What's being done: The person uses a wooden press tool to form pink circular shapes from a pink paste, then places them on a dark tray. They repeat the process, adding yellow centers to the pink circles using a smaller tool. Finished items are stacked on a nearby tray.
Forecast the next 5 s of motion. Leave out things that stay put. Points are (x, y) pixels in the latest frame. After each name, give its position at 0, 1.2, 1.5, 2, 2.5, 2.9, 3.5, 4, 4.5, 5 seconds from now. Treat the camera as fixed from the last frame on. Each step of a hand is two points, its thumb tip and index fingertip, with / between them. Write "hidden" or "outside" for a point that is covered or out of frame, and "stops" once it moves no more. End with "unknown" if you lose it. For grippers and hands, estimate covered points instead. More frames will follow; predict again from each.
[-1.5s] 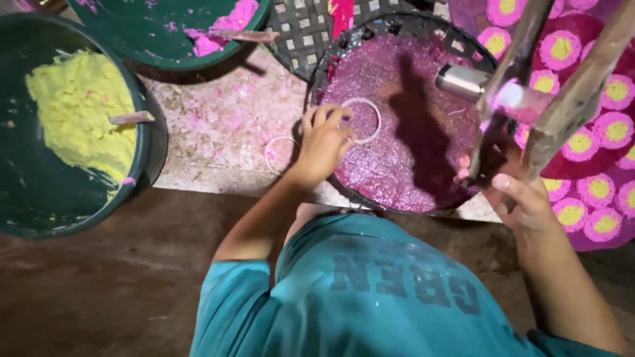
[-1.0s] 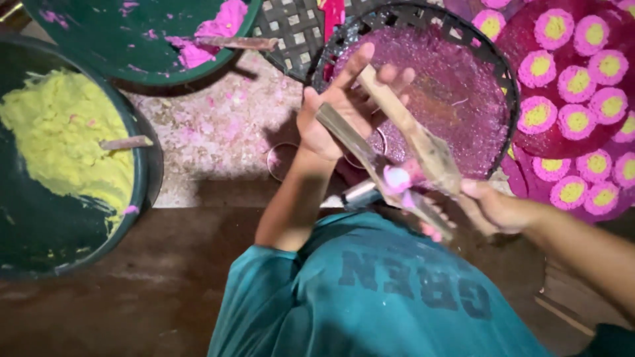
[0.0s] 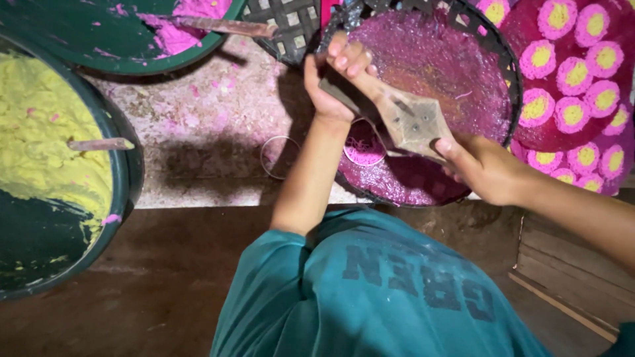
wooden press with metal cylinder: (399, 121) (523, 144) (522, 151) (520, 153) (515, 153) (514, 156) (513, 154) (508, 151) (509, 145) (507, 143)
larger white ring mold: (365, 143) (369, 141) (368, 140) (371, 137) (371, 137) (372, 136) (370, 134) (367, 135) (367, 59) (368, 56)
left hand: (311, 58)/(331, 59) (361, 167)/(365, 101) (362, 167)/(368, 105) (364, 167)/(369, 106) (368, 166)/(365, 103) (369, 164)/(358, 110) (389, 163)/(394, 125) (368, 163)/(366, 97) (378, 108)/(365, 30) (342, 121)/(353, 108)
right hand: (443, 142)/(439, 149) (557, 192)/(484, 171) (547, 202)/(486, 170) (540, 204)/(479, 170) (532, 201)/(475, 168) (531, 200)/(470, 170) (526, 203)/(471, 170) (523, 199)/(468, 170) (524, 196)/(473, 163) (519, 192)/(464, 163)

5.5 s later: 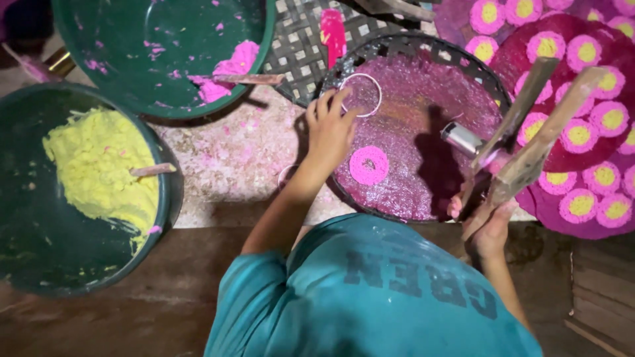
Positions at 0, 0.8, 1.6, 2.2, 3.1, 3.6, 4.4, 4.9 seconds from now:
wooden press with metal cylinder: (504, 159) (489, 154) (495, 159) (486, 171) (366, 136) (377, 124) (374, 116) (519, 165)
larger white ring mold: (359, 95) (240, 148) (347, 129) (360, 142) (360, 142) (360, 142) (360, 142) (370, 146)
left hand: (353, 124)/(361, 109) (254, 172)/(256, 164) (332, 120)/(329, 118) (323, 136)/(321, 116) (279, 75)/(303, 91) (304, 57)/(318, 79) (315, 64)/(339, 62) (368, 171)/(363, 104)
right hand: (521, 205)/(471, 182) (504, 204)/(472, 171) (504, 208)/(470, 185) (499, 217)/(454, 195) (397, 149)/(404, 163) (407, 139)/(415, 136) (407, 139)/(416, 139) (526, 215)/(483, 191)

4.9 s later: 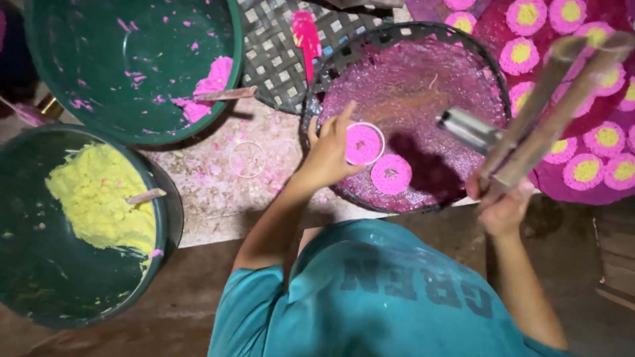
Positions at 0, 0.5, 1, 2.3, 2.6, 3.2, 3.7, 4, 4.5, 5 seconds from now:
wooden press with metal cylinder: (518, 139) (434, 175) outside (7, 81) (7, 84) (5, 85) (16, 87) (21, 88) (103, 142) (79, 154)
larger white ring mold: (362, 144) (358, 108) stops
wooden spatula with pink paste: (224, 95) (224, 95) (224, 95) (214, 134) (199, 158) (201, 157) (166, 134) (203, 138) (147, 149) (83, 208)
left hand: (366, 168)/(348, 102) (441, 180)/(463, 152) outside (31, 102)/(12, 90) (30, 98)/(15, 90) (34, 103)/(16, 91) (40, 103)/(25, 91) (53, 107)/(21, 91) (123, 163)/(102, 133) (92, 181)/(55, 139)
right hand: (533, 190)/(485, 171) (475, 224)/(510, 192) outside/(375, 335) (235, 139)/(239, 133) (221, 168)/(211, 154) (225, 157)/(228, 155) (195, 136)/(190, 127) (224, 135)/(220, 133) (166, 162)/(151, 148) (114, 222)/(104, 206)

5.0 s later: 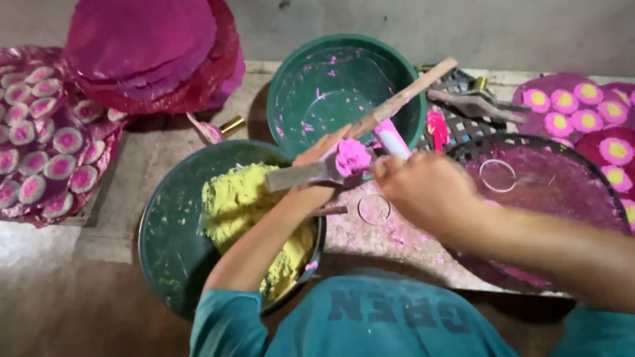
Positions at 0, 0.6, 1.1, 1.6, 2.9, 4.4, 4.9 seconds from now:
wooden press with metal cylinder: (357, 144) (317, 123) (317, 124) (342, 169) (303, 123) (622, 262) outside
wooden spatula with pink paste: (382, 171) (360, 185) (366, 185) (426, 176) (342, 160) (395, 144) (395, 144)
left hand: (354, 163)/(348, 130) (326, 138)/(300, 101) (327, 139)/(320, 116) (346, 190)/(344, 162) (315, 144)/(274, 108) (584, 279)/(587, 250) (478, 168)/(457, 148)
right hand: (399, 185)/(393, 174) (376, 206)/(366, 179) (375, 201)/(366, 176) (390, 199)/(378, 185) (355, 172)/(345, 150) outside outside

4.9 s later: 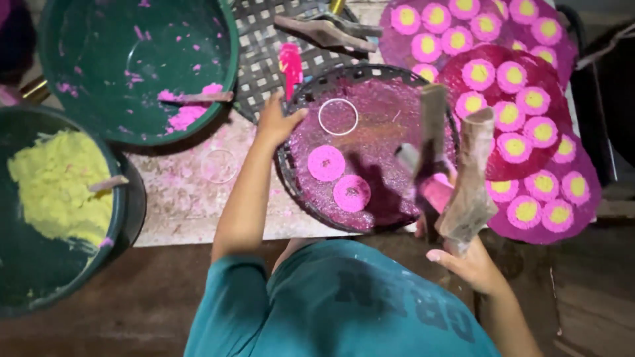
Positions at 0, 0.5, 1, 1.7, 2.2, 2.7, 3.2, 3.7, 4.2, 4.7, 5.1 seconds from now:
wooden press with metal cylinder: (451, 188) (431, 178) (427, 178) (327, 168) (327, 141) (329, 130) (334, 136) (349, 127) (390, 128) (414, 137) (342, 112)
larger white ring mold: (338, 116) (338, 116) (315, 148) (301, 147) (301, 147) (301, 147) (301, 147) (301, 147) (308, 150) (325, 118) (332, 125)
black basket tray with purple liner: (367, 149) (352, 140) (364, 142) stops
left hand: (306, 110)/(282, 88) (277, 172)/(260, 136) (306, 180)/(316, 166) (255, 94)/(296, 72) (262, 81)/(273, 80) (279, 72)/(285, 72) (287, 84)/(291, 82) (300, 105)/(326, 121) (307, 179)/(312, 120) (325, 137)/(322, 82) (274, 40)/(297, 49)
right hand: (432, 256)/(430, 219) (399, 235)/(403, 202) (394, 232)/(406, 201) (382, 192)/(356, 211) (364, 159)/(360, 199) (359, 150)/(368, 173) (366, 152)/(373, 192) (371, 150)/(366, 154) (403, 160)/(384, 158) (422, 175)/(414, 155) (380, 130)/(374, 165)

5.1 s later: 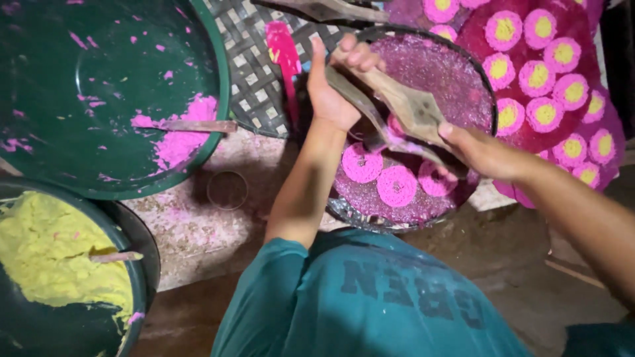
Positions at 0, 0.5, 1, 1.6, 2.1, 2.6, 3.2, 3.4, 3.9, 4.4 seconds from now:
wooden press with metal cylinder: (402, 114) (387, 104) (372, 93) (396, 82) (400, 83) (407, 87) (503, 35) (555, 81) outside (391, 278)
left hand: (310, 37)/(345, 47) (304, 48)/(322, 62) (290, 32)/(307, 49) (320, 34)/(360, 40) (365, 21)/(372, 27) (372, 3)/(373, 35) (418, 84)/(401, 52) (485, 143)/(487, 81) outside (319, 297)/(327, 282)
right hand: (445, 127)/(433, 162) (421, 109)/(437, 143) (403, 102)/(410, 115) (432, 93)/(441, 118) (442, 97)/(441, 132) (442, 103)/(442, 118) (523, 64)/(478, 98) (585, 127)/(528, 153) outside (587, 323)/(602, 325)

